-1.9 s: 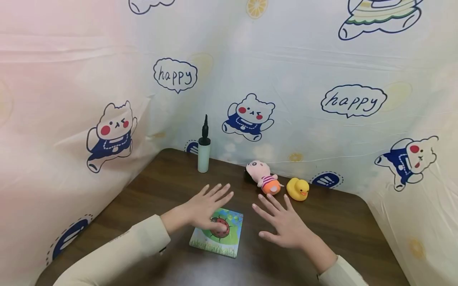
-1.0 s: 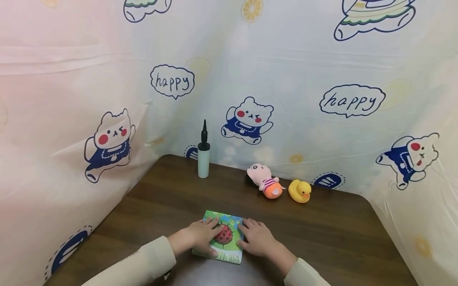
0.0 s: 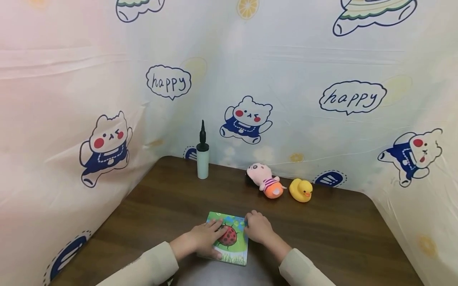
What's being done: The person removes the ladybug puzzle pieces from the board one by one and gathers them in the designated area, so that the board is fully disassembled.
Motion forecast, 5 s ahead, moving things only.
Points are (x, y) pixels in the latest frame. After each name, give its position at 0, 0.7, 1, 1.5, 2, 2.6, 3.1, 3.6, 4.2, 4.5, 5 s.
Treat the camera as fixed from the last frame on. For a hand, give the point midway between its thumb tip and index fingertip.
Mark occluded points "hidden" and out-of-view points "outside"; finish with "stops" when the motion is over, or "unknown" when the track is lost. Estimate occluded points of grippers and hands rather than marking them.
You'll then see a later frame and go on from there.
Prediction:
blue and green corner puzzle piece: (240, 223) (240, 223) (240, 223) (240, 223) (238, 220) (290, 215) (314, 228) stops
right hand: (239, 227) (239, 225) (238, 224) (239, 223) (237, 219) (289, 212) (311, 222) (311, 224) (310, 214) (292, 208) (246, 219)

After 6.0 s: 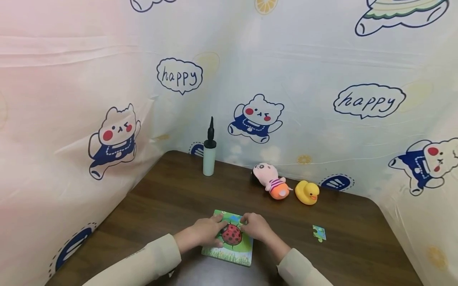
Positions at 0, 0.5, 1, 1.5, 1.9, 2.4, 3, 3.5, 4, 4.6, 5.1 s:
blue, green and red edge puzzle piece: (235, 219) (234, 219) (232, 216) (262, 206) (291, 213) (291, 219) (288, 221) stops
left hand: (219, 236) (218, 236) (218, 235) (220, 237) (220, 237) (220, 237) (219, 236) (211, 232) stops
right hand: (234, 227) (233, 220) (231, 217) (260, 205) (288, 213) (289, 220) (278, 216) (244, 220) (223, 227) (219, 227) (219, 226)

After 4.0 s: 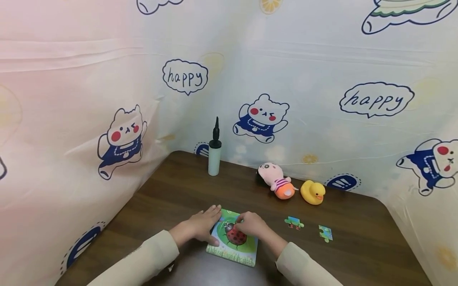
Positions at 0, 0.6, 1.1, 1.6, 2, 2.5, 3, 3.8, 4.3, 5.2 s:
green corner puzzle piece: (228, 215) (228, 215) (228, 215) (228, 215) (226, 216) (226, 216) (224, 217) (224, 219) (223, 224) (223, 217)
right hand: (228, 227) (225, 226) (225, 225) (223, 218) (221, 218) (222, 217) (222, 219) (221, 225) stops

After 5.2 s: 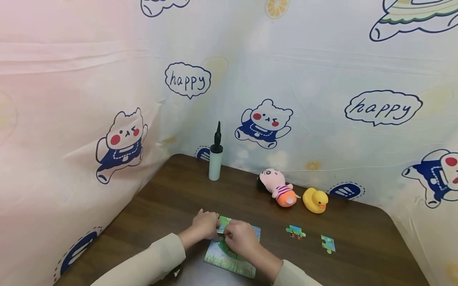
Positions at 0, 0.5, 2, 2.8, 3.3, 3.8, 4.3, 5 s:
green corner puzzle piece: (223, 225) (247, 215) (266, 218) stops
red and green puzzle piece: hidden hidden hidden (249, 248) (247, 249) (247, 246) (247, 244) (251, 237)
left hand: (211, 237) (215, 232) (221, 247) (225, 263) (225, 266) (229, 263) stops
right hand: (221, 234) (245, 213) (240, 249) (242, 250) (242, 253) (244, 250) (244, 250) (250, 242)

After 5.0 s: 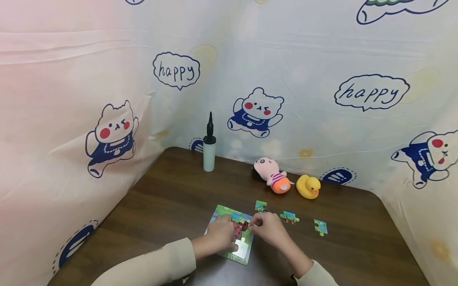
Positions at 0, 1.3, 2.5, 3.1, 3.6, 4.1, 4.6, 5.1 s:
red and green puzzle piece: (244, 225) (314, 246) (319, 247) stops
red black-spotted puzzle piece: hidden (235, 231) (227, 231) (228, 229) (228, 229) (227, 224) (267, 224) (286, 231)
left hand: (226, 248) (227, 242) (216, 240) stops
right hand: (244, 230) (306, 238) (220, 235) (223, 232) (224, 231) (218, 227) (261, 220) (280, 229)

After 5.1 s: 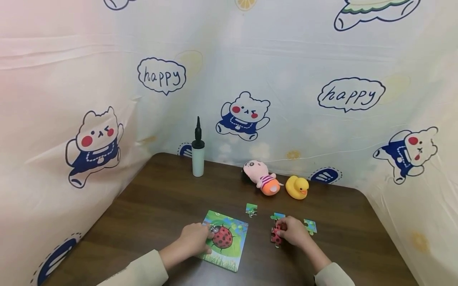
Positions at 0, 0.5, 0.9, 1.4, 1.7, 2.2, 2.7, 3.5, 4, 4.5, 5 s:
ladybug puzzle board: (223, 240) (223, 240) (223, 240) (223, 240) (220, 240) (220, 237) (218, 238) (210, 233) stops
green puzzle piece with ladybug face: hidden hidden hidden (210, 233) (210, 233) (207, 230) (205, 231) (204, 229) (204, 222) (244, 220) (248, 224)
left hand: (207, 246) (207, 244) (207, 245) (205, 241) (198, 241) (193, 241) (197, 239) (193, 233) (193, 233) (186, 231) unknown
right hand: (271, 231) (273, 230) (273, 229) (238, 229) (217, 230) (198, 235) (198, 236) (197, 233) (197, 222) (236, 219) (242, 223)

